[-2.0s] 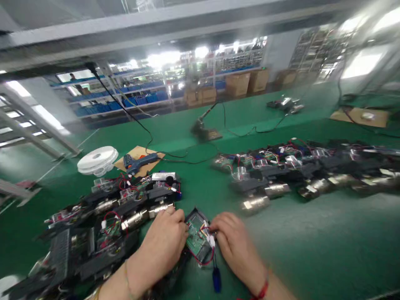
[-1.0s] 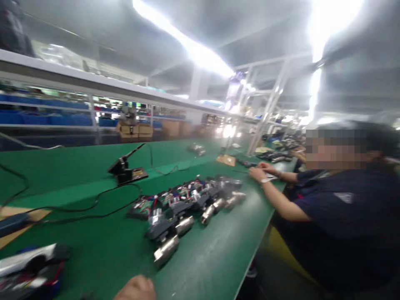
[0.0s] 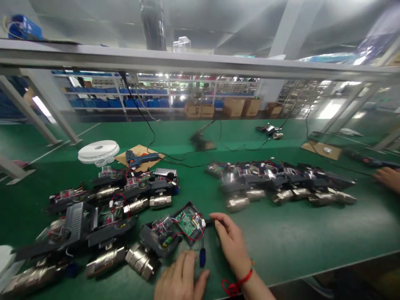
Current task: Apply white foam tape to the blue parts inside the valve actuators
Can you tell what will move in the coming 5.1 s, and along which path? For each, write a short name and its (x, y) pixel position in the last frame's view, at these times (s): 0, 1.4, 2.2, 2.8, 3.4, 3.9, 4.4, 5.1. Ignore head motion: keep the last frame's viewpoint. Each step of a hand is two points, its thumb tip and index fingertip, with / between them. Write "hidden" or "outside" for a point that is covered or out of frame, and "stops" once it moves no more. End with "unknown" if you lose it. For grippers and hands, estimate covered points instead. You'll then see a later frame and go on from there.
white foam tape roll: (4, 258) (4, 258) (4, 258) outside outside (194, 233) (176, 211) (176, 211)
black valve actuator with metal valve: (166, 238) (163, 238) hidden hidden (166, 235) (152, 243) (150, 240) (149, 240)
left hand: (198, 267)/(193, 255) (194, 228)/(173, 217) (72, 249)/(88, 252) (17, 254)/outside outside (198, 255)/(210, 230) (187, 225)/(192, 205) (187, 225)/(192, 205)
right hand: (217, 220)/(210, 218) (204, 216)/(197, 219) unknown

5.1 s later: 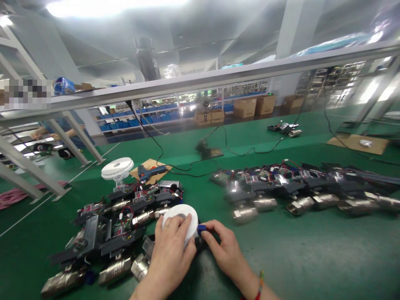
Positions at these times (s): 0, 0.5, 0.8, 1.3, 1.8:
white foam tape roll: (180, 223) (178, 221) (166, 219) (121, 234) (133, 230)
black valve actuator with metal valve: (152, 252) (152, 250) (174, 246) (167, 245) (169, 245)
left hand: (186, 237)/(192, 217) (188, 235)/(191, 213) (175, 232)/(165, 209) (135, 244)/(123, 226) (145, 242)/(137, 223)
right hand: (203, 231)/(199, 232) (200, 229)/(200, 235) (202, 218)/(205, 228) (199, 232)/(196, 233) (193, 241)/(187, 246)

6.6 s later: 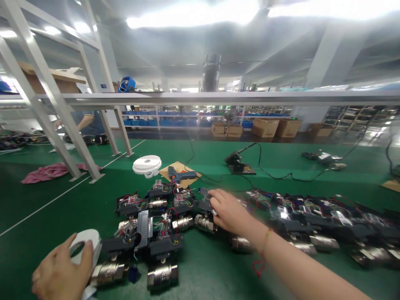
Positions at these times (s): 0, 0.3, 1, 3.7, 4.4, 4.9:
white foam tape roll: hidden (75, 253) (75, 253) (73, 246) (57, 269) (50, 275)
black valve actuator with metal valve: (207, 210) (211, 204) (233, 292) hidden hidden hidden
right hand: (217, 213)/(211, 206) (222, 213)/(217, 205) outside/(259, 292) unknown

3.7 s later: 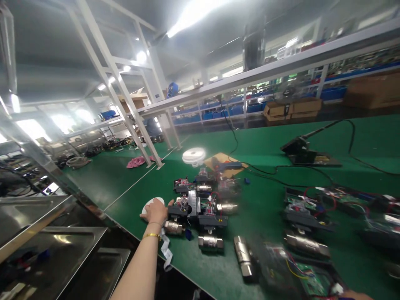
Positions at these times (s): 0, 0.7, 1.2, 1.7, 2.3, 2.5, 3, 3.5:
white foam tape roll: (153, 208) (147, 218) (145, 220) (186, 230) (294, 257) (295, 254) (298, 253) (299, 252)
left hand: (166, 204)/(158, 204) (154, 225)/(151, 217) (157, 220)/(151, 217) unknown

